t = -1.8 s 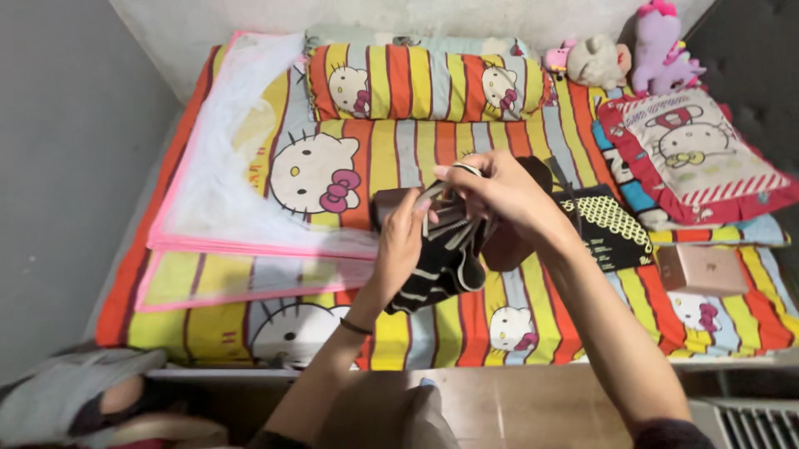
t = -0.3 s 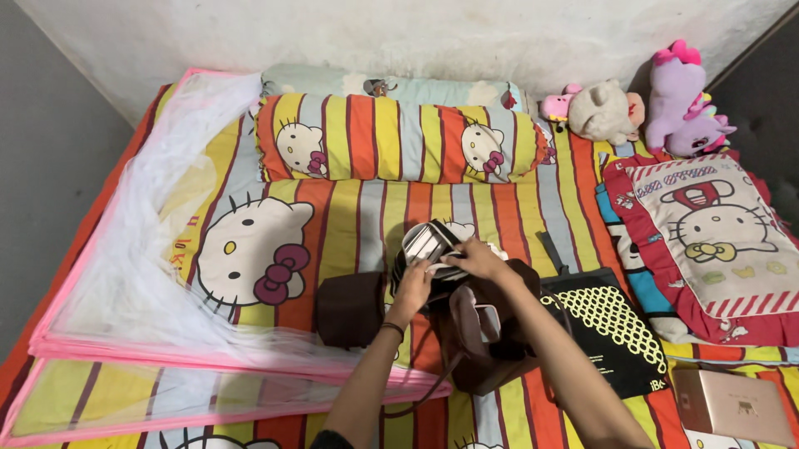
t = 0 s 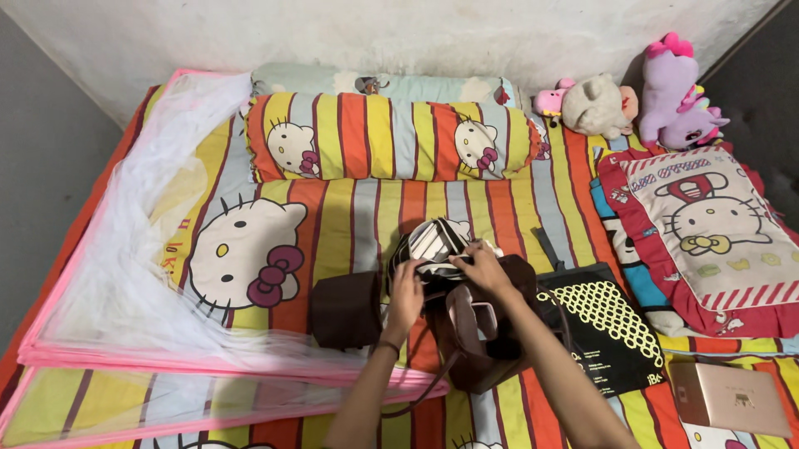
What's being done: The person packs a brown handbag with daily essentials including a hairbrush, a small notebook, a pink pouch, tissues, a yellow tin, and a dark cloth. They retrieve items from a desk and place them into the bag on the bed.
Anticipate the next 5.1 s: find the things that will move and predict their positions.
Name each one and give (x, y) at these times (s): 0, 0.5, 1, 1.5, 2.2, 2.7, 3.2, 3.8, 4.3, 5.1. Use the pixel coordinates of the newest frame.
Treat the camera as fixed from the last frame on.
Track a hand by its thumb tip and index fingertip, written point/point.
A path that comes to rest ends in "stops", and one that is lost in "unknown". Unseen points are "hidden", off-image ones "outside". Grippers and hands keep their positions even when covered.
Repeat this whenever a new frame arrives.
black and white striped bag: (427, 256) (444, 285) stops
brown handbag: (481, 331) (487, 335) (499, 365) (502, 353) (529, 377) stops
black glasses case: hidden hidden hidden hidden (408, 326) (420, 349) (405, 338) (398, 311) (417, 326) (427, 371)
left hand: (416, 279)/(420, 263) (407, 301)/(405, 298) (428, 320)/(400, 314) (422, 320)/(421, 332) (418, 352)/(386, 333) (411, 381)/(400, 344) (371, 341)/(399, 299) (378, 303)/(373, 269) (424, 316)/(408, 279) (418, 373)/(413, 336)
right hand: (451, 259)/(466, 254) (464, 270)/(472, 260) (471, 339)/(474, 332) (447, 328)/(447, 318) (441, 324)/(447, 309) (426, 337)/(431, 294) (464, 343)/(431, 319) (442, 379)/(435, 410) (463, 348)/(467, 382) (417, 288)/(417, 301)

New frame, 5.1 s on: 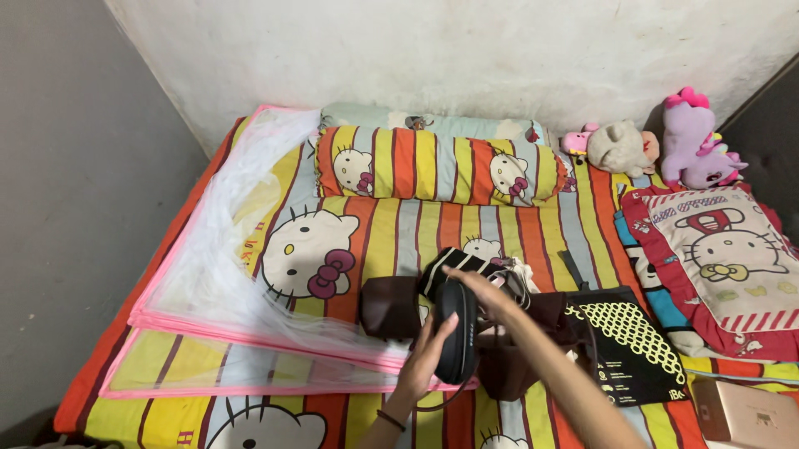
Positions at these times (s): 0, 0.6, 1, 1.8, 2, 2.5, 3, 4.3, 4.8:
black glasses case: (454, 331) (447, 306) (446, 301) (453, 302) (455, 304) (457, 306) (488, 325) outside hidden
left hand: (451, 316)/(446, 301) (450, 291)/(431, 270) (455, 292)/(435, 268) (447, 290)/(446, 271) (438, 288)/(443, 272) (419, 287)/(444, 285) (463, 309)/(475, 302) outside unknown
right hand: (449, 271)/(447, 285) (460, 297)/(463, 286) (459, 292)/(457, 277) (477, 288)/(462, 284) (487, 289)/(464, 287) (499, 295)/(475, 293) (521, 316)/(510, 295) unknown

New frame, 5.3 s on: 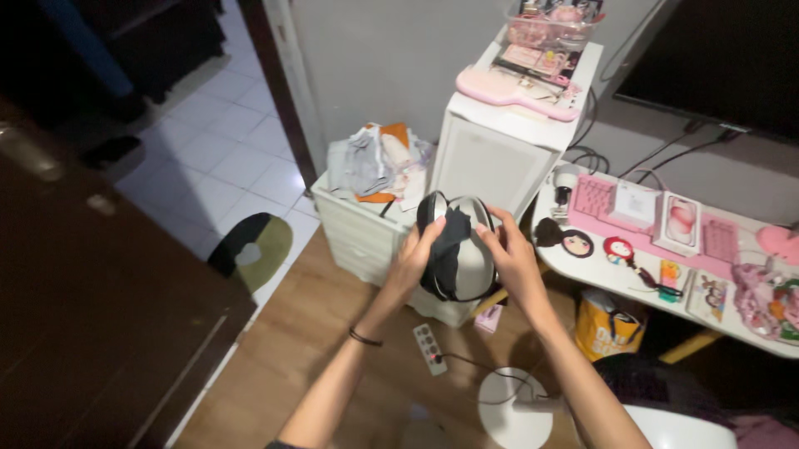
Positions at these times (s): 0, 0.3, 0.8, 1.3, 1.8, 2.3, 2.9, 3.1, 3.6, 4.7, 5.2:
black glasses case: (458, 247) (472, 181) (462, 129) (468, 107) (474, 106) (478, 101) (486, 94) (487, 93) (490, 94) (492, 83) (498, 79)
thin-framed eyeglasses: (539, 90) (539, 90) (539, 90) (509, 89) (517, 90) (525, 51) (499, 73) (494, 79) (491, 89) (494, 68) (499, 80)
left hand: (434, 224)/(441, 222) (452, 150)/(450, 147) (450, 93)/(432, 90) (459, 67)/(448, 68) (465, 65)/(454, 69) (468, 58)/(461, 63) (475, 48)/(476, 57) (477, 47)/(476, 57) (476, 48)/(476, 58) (482, 41)/(469, 46) (488, 43)/(478, 50)
right hand: (479, 229)/(485, 210) (496, 165)/(501, 149) (526, 84)/(526, 76) (510, 98)/(521, 97) (514, 87)/(522, 91) (542, 44)/(544, 38) (512, 61)/(502, 54) (509, 64)/(498, 61) (511, 80)/(494, 84) (485, 103)/(491, 80) (526, 70)/(532, 62)

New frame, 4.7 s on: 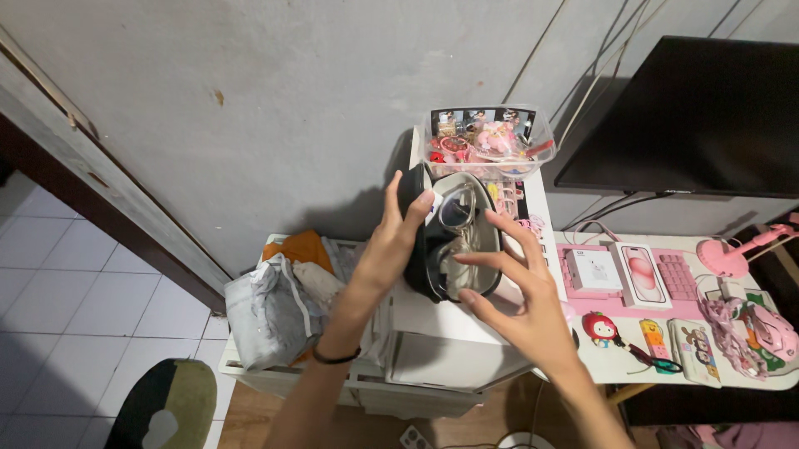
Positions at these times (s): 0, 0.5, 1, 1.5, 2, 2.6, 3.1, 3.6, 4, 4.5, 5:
black glasses case: (451, 234) (463, 241) (468, 235) (488, 228) (492, 270) (409, 295) (410, 316) (605, 403) outside hidden hidden
thin-framed eyeglasses: (457, 237) (465, 241) (481, 236) hidden hidden hidden hidden (628, 412) outside hidden hidden
pink hairbrush: (512, 305) (512, 305) (512, 305) (512, 305) (512, 305) (463, 286) (456, 281) (432, 259) (432, 259) hidden hidden
left hand: (425, 194)/(397, 173) (437, 199)/(412, 178) (437, 208)/(435, 184) (465, 207)/(444, 175) (459, 242)/(499, 237) (366, 267)/(425, 255) (368, 297)/(420, 277) (582, 369)/(622, 373) outside unknown
right hand: (463, 300)/(461, 263) (514, 251)/(504, 209) (505, 247)/(505, 199) (516, 235)/(514, 187) (548, 284)/(530, 259) (479, 301)/(481, 281) (476, 300)/(477, 278) (673, 392)/(640, 355) outside unknown

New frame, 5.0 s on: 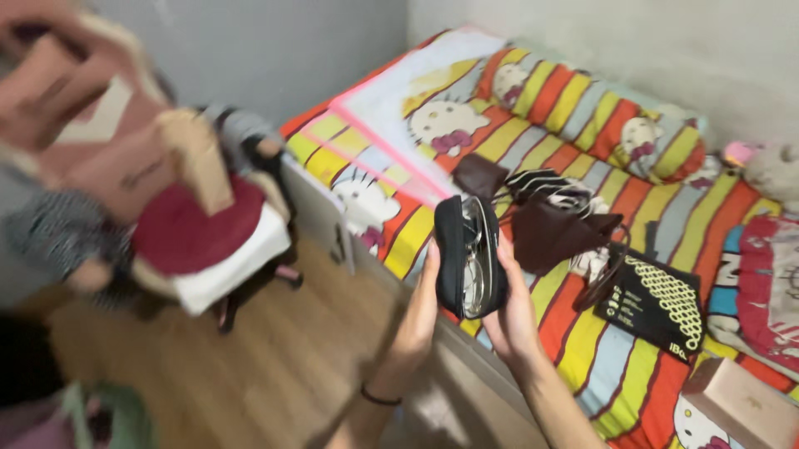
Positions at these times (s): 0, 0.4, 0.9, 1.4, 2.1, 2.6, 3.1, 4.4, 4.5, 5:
black glasses case: (469, 256) (475, 237) (444, 211) (434, 195) (449, 200) (445, 200) (448, 195) (447, 198) (446, 199) (457, 181)
small brown pouch: (479, 176) (479, 176) (479, 176) (480, 184) (470, 181) (481, 190) (483, 192) (473, 212) (473, 216) (476, 197)
left hand: (428, 253)/(446, 233) (446, 197)/(447, 187) (438, 168)/(434, 165) (426, 152)/(423, 153) (443, 164)/(429, 151) (431, 165)/(425, 162) (428, 165)/(425, 157) (430, 163)/(426, 154) (429, 163)/(425, 155) (439, 176)/(428, 156)
right hand: (503, 257)/(489, 229) (469, 193)/(478, 179) (446, 166)/(453, 156) (453, 177)/(477, 151) (442, 163)/(475, 148) (452, 159)/(489, 157) (477, 168)/(485, 154) (473, 170)/(475, 173) (473, 175)/(476, 180) (454, 186)/(469, 181)

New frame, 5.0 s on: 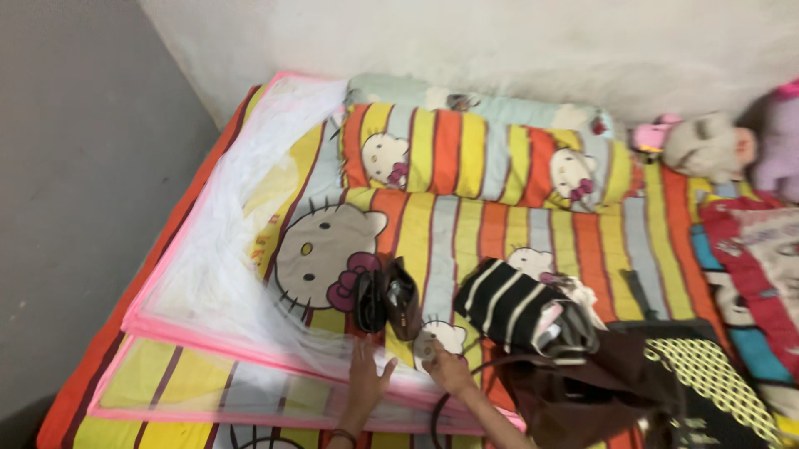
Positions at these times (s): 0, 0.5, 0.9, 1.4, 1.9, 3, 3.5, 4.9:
left hand: (397, 358)/(367, 333) (501, 378)/(499, 351) outside unknown
right hand: (424, 364)/(435, 341) (547, 391)/(550, 368) outside unknown

